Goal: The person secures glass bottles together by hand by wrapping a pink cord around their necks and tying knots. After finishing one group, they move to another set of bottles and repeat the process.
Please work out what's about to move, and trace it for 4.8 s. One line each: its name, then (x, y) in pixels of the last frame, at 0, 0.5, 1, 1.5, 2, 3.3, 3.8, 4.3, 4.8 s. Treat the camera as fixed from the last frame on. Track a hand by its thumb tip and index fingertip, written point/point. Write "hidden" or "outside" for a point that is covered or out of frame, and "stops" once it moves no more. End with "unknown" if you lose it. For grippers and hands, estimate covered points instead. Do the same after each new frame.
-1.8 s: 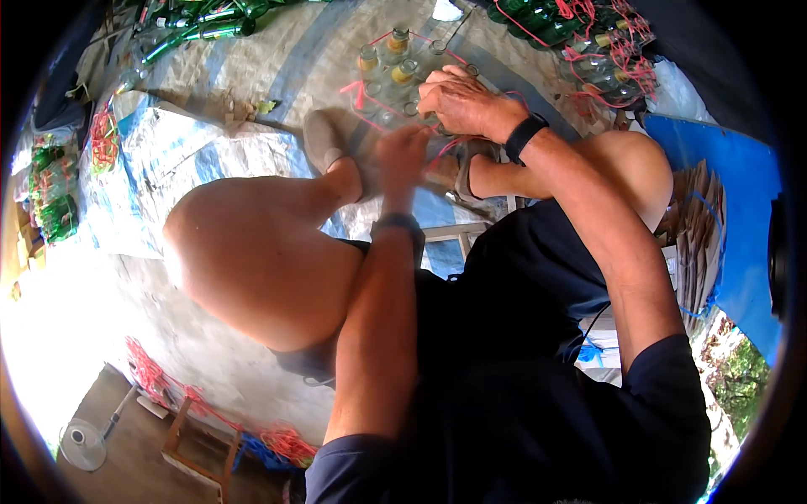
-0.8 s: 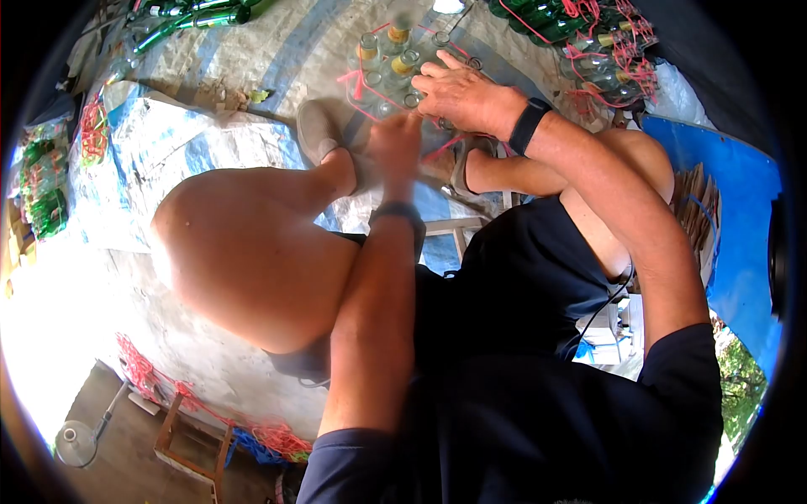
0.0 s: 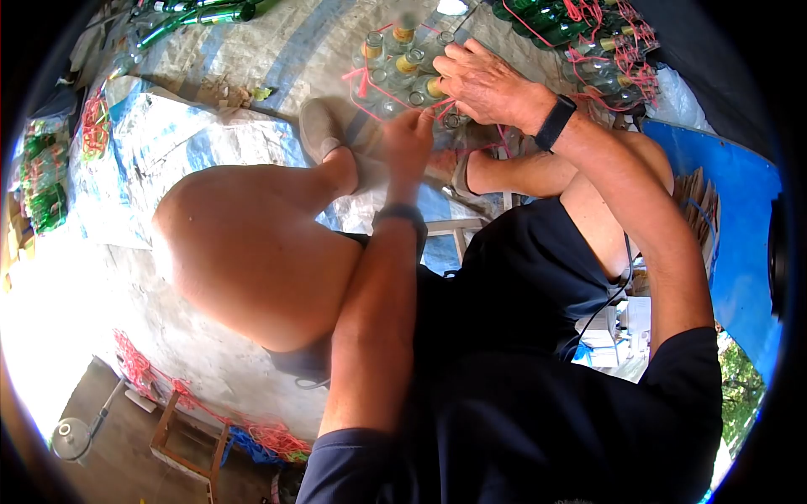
pink cord: (439, 107) (447, 101) (447, 98) (441, 97) (437, 98) (420, 109) (424, 104) (419, 107) (418, 108)
left hand: (430, 108)/(426, 122) (431, 107)/(433, 117) (433, 107)/(435, 112) (434, 107)/(438, 106) (427, 111)/(427, 110) (415, 111)/(407, 111) (422, 77)/(416, 80) (400, 77)/(394, 80) (389, 92)/(383, 92)
right hand: (462, 93)/(461, 91) (467, 74)/(469, 68) (470, 64)/(470, 63) (446, 59)/(451, 60) (453, 69)/(450, 74) (443, 101)/(447, 88) (444, 103)/(451, 89) (440, 104)/(449, 90) (441, 111)/(448, 90)

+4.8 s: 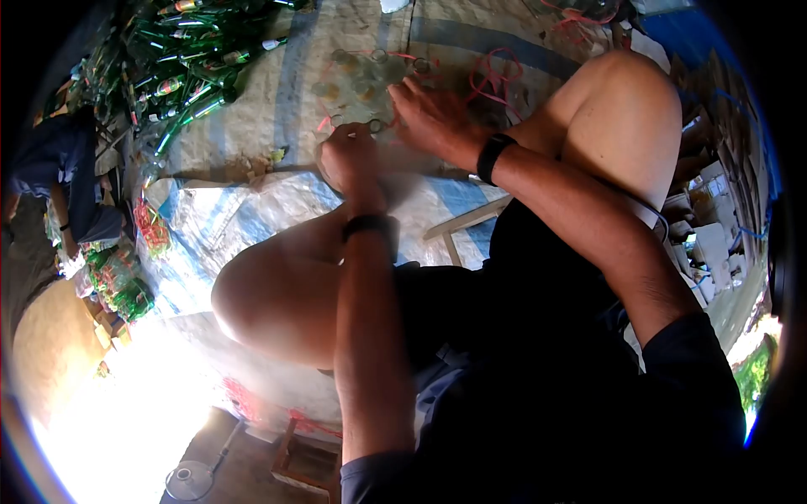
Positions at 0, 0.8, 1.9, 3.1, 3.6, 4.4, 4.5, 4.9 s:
bundle of clear glass bottles: (371, 91) (374, 96) (387, 102) (371, 112) stops
pink cord: (388, 125) (397, 122) (423, 102) (391, 131) (389, 129) (395, 115) stops
left hand: (359, 123)/(357, 123) (363, 127)/(367, 126) (406, 132)/(405, 127) (394, 134)/(394, 131) (392, 129)/(401, 135) (391, 125)/(402, 131) stops
right hand: (407, 119)/(402, 98) (411, 135)/(415, 125) (453, 75)/(435, 68) (407, 117)/(398, 126) (397, 108)/(388, 111) (392, 90)/(390, 83) (394, 88)/(389, 82) (383, 83)/(380, 72)

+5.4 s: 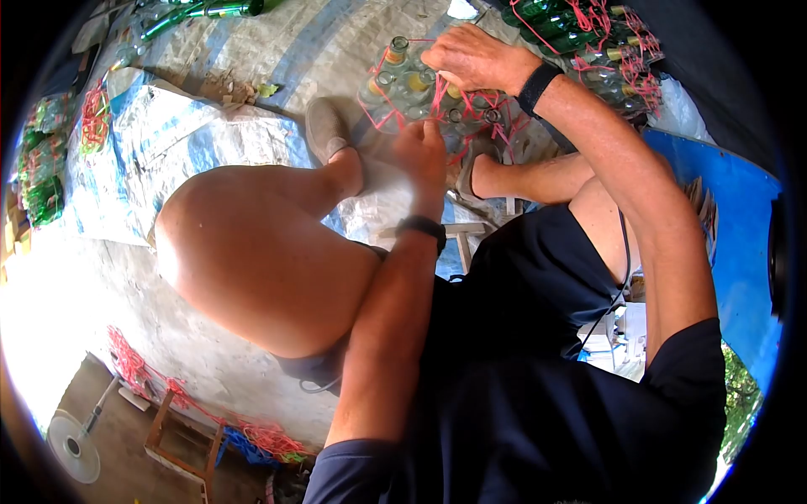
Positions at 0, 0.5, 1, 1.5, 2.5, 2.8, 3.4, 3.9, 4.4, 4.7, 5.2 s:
pink cord: (438, 96) (436, 96) (433, 96) (429, 97) (427, 99) (425, 99) (422, 101) (426, 104) (421, 100) (414, 110) (408, 130)
left hand: (431, 115)/(434, 121) (431, 118)/(436, 119) (431, 117)/(435, 119) (429, 119)/(435, 119) (423, 123)/(424, 120) (419, 130)/(418, 128) (411, 130)/(412, 134) (423, 133)/(418, 134) (413, 90)/(407, 94) (397, 99)/(391, 99) (402, 111)/(402, 110)
right hand: (442, 65)/(448, 56) (448, 65)/(446, 56) (433, 55)/(433, 52) (421, 57)/(425, 50) (430, 59)/(421, 60) (432, 62)/(420, 59) (442, 107)/(425, 68) (441, 101)/(432, 81) (440, 97)/(433, 85) (437, 99)/(433, 82) (435, 98)/(428, 80)

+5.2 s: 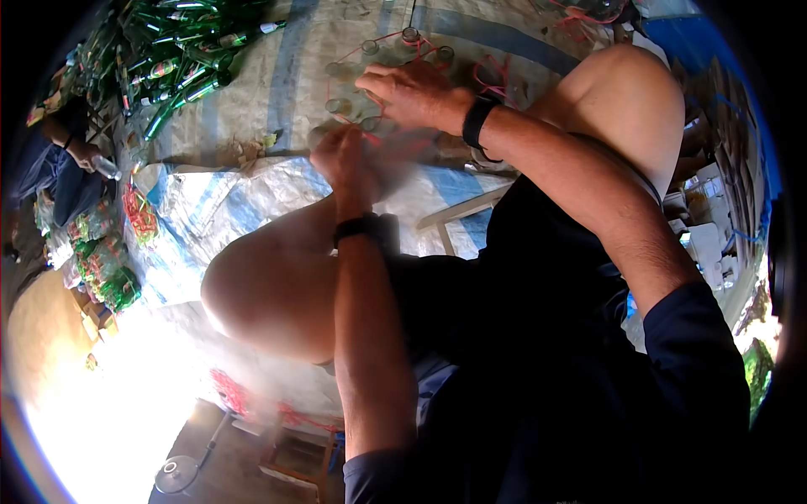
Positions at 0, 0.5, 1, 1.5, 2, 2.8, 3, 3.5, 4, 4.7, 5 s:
pink cord: (373, 136) (369, 135) (367, 138) (360, 132) (363, 125) (362, 123) (365, 116) (366, 110) (368, 102) stops
left hand: (357, 124)/(360, 122) (353, 124)/(357, 125) (348, 130)/(360, 134) (349, 125)/(353, 124) (357, 117)/(357, 118) (355, 105)/(360, 108) (356, 104)/(360, 115) (351, 107)/(361, 117) stops
right hand: (384, 96)/(368, 84) (383, 100)/(368, 84) (386, 101)/(358, 81) (365, 89)/(349, 94) (369, 103)/(361, 113) (370, 102)/(362, 102) (372, 100)/(368, 97) (373, 84)/(378, 78) (373, 75)/(376, 65) (374, 64)/(377, 56) (366, 61)/(369, 55)

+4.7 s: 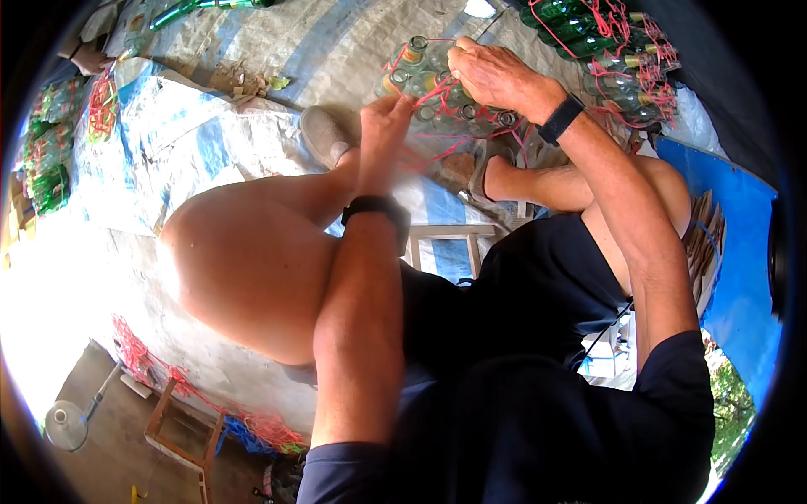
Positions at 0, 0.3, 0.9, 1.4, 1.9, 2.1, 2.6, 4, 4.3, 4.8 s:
bundle of clear glass bottles: (443, 91) (443, 91) (443, 91) (443, 91) (443, 91) (443, 91) (453, 85) (457, 98) (460, 96) (462, 94)
pink cord: (434, 93) (431, 91) (426, 95) (425, 97) (423, 95) (423, 94) (421, 92) (439, 118) stops
left hand: (409, 90)/(415, 108) (410, 91)/(413, 111) (408, 97)/(417, 105) (397, 99)/(392, 88) (396, 95)/(394, 64) (397, 93)/(397, 64) (393, 89)/(397, 68) (419, 120)/(416, 100) stops
right hand: (460, 66)/(467, 62) (453, 59)/(460, 55) (447, 66)/(447, 63) (465, 87)/(467, 84) (464, 119)/(470, 108) (464, 118)/(470, 111) (459, 120)/(473, 115) (484, 106)/(487, 99) (484, 106)/(488, 97) (501, 110)/(515, 100)

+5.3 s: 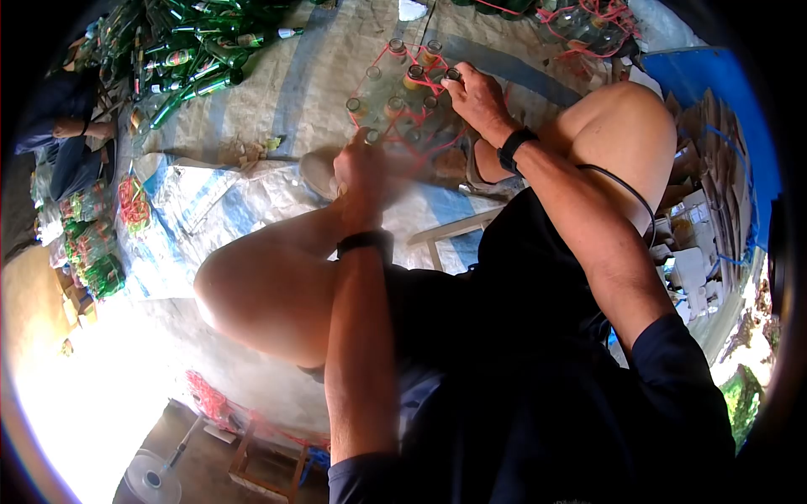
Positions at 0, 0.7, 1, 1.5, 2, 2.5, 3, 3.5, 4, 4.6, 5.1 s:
pink cord: (393, 125) (420, 129) (419, 136) (420, 135) (411, 125) (417, 139) (414, 133) (410, 129) (407, 127) (389, 142) (383, 141)
left hand: (373, 138)/(366, 122) (415, 146)/(407, 144) (412, 148)/(408, 147) (416, 146)/(412, 149) (399, 124)/(397, 127) (392, 129)/(387, 130) (391, 149)/(382, 146) (395, 150)/(390, 146) (395, 151)/(390, 146) (396, 146)/(391, 145) (397, 139)/(386, 143)
right hand: (445, 75)/(457, 71) (429, 93)/(422, 75) (432, 125)/(411, 103) (428, 124)/(418, 106) (425, 123)/(411, 103) (420, 131)/(408, 104) (420, 127)/(409, 104) (418, 130)/(401, 99) (419, 130)/(402, 101) (407, 132)/(395, 139) (409, 135)/(397, 141)

